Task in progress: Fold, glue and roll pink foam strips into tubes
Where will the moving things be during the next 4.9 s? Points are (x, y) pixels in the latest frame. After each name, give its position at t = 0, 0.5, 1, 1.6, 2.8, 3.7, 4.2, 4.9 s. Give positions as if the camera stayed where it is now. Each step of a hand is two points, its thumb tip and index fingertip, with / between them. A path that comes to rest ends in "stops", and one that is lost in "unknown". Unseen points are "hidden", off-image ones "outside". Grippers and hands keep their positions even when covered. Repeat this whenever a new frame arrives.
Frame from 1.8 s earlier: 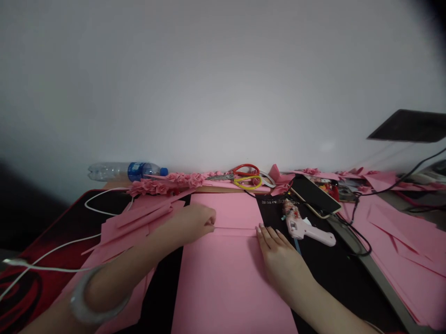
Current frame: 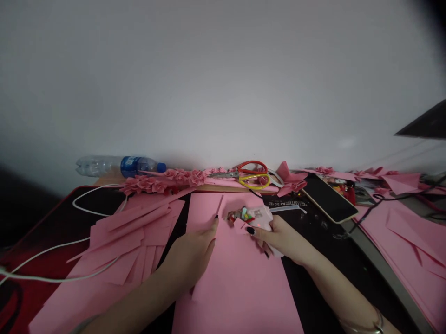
pink foam strip: (210, 246) (213, 254) stops
pale pink hot glue gun: (256, 220) (253, 220) (251, 227) (250, 229) (249, 246) (248, 230) stops
left hand: (211, 240)/(217, 219) (212, 248)/(217, 225) stops
right hand: (248, 228)/(257, 240) (248, 238)/(257, 251) (250, 246)/(255, 253) (252, 243)/(258, 252) (257, 244)/(254, 246) (251, 241)/(257, 246) stops

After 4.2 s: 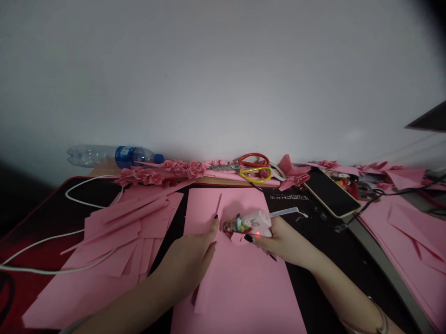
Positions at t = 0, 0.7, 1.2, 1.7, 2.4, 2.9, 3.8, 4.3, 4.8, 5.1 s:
pale pink hot glue gun: (254, 225) (254, 226) (253, 221) (255, 217) (255, 224) (257, 216) (257, 213) (255, 218) (254, 216) (255, 213)
right hand: (252, 235)/(257, 241) (250, 233)/(258, 241) (250, 231)/(259, 241) (252, 229)/(259, 240) (250, 231)/(260, 242) (251, 228)/(260, 241) (252, 226)/(257, 237) (250, 229)/(255, 239) (250, 225)/(254, 236) (250, 224)/(256, 235)

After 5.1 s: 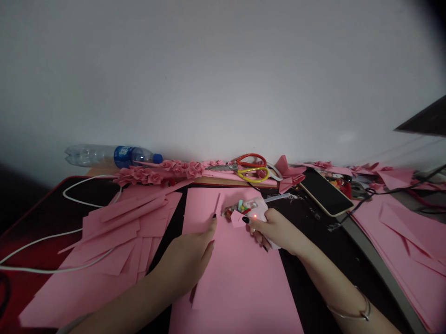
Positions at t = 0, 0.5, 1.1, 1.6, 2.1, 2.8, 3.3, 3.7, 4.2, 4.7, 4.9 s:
pale pink hot glue gun: (252, 212) (253, 209) (253, 205) (253, 201) (253, 199) (253, 203) (255, 201) (252, 202) (252, 205) (253, 210) (253, 206)
right hand: (247, 222)/(253, 233) (248, 219)/(254, 231) (246, 214)/(254, 227) (247, 210)/(254, 222) (247, 208)/(254, 219) (248, 213)/(256, 225) (248, 211)/(253, 223) (247, 212)/(250, 223) (247, 216)/(250, 226) stops

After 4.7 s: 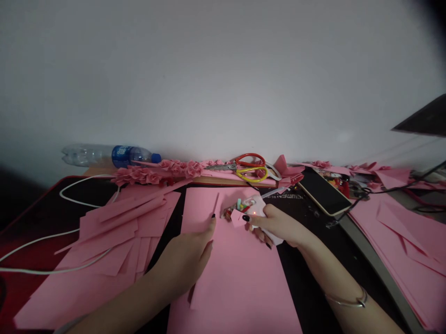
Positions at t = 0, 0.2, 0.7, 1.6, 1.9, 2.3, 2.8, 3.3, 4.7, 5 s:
pale pink hot glue gun: (252, 210) (252, 205) (254, 196) (254, 194) (253, 196) (256, 195) (253, 203) (252, 197) (252, 223) (250, 216)
right hand: (245, 217)/(250, 228) (247, 216)/(251, 227) (247, 202)/(251, 214) (245, 202)/(254, 210) (247, 205)/(254, 213) (247, 201)/(251, 212) (246, 210)/(250, 220) (246, 205)/(248, 215) (245, 233)/(251, 244) (245, 229)/(250, 240)

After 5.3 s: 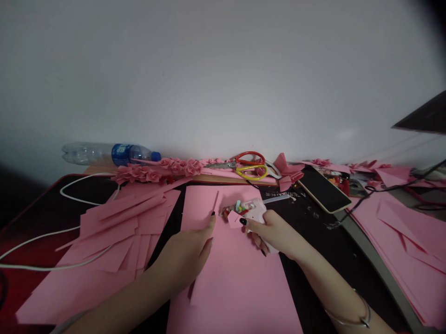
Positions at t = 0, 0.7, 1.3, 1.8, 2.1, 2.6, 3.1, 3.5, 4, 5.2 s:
pale pink hot glue gun: (250, 212) (252, 218) (250, 221) (248, 227) (249, 235) (246, 247) (244, 263) (244, 275) (242, 282) (319, 212)
right hand: (245, 224)/(250, 236) (247, 228)/(250, 238) (245, 233)/(255, 246) (243, 240)/(256, 257) (244, 248)/(257, 266) (243, 261)/(258, 281) (244, 281)/(251, 295) (248, 298)/(250, 304) (246, 307)/(245, 314) (298, 215)/(304, 234)

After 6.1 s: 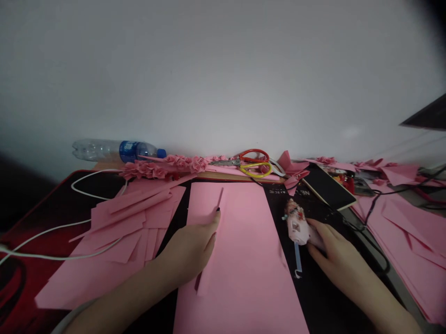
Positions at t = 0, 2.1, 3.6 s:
pink foam strip: (213, 238) (229, 217) (224, 221)
pale pink hot glue gun: (300, 227) (311, 234) (311, 234)
left hand: (211, 233)/(218, 210) (206, 224)/(213, 233) (204, 244)/(219, 221)
right hand: (312, 238)/(305, 220) (250, 217)/(249, 224) (244, 239)/(232, 216)

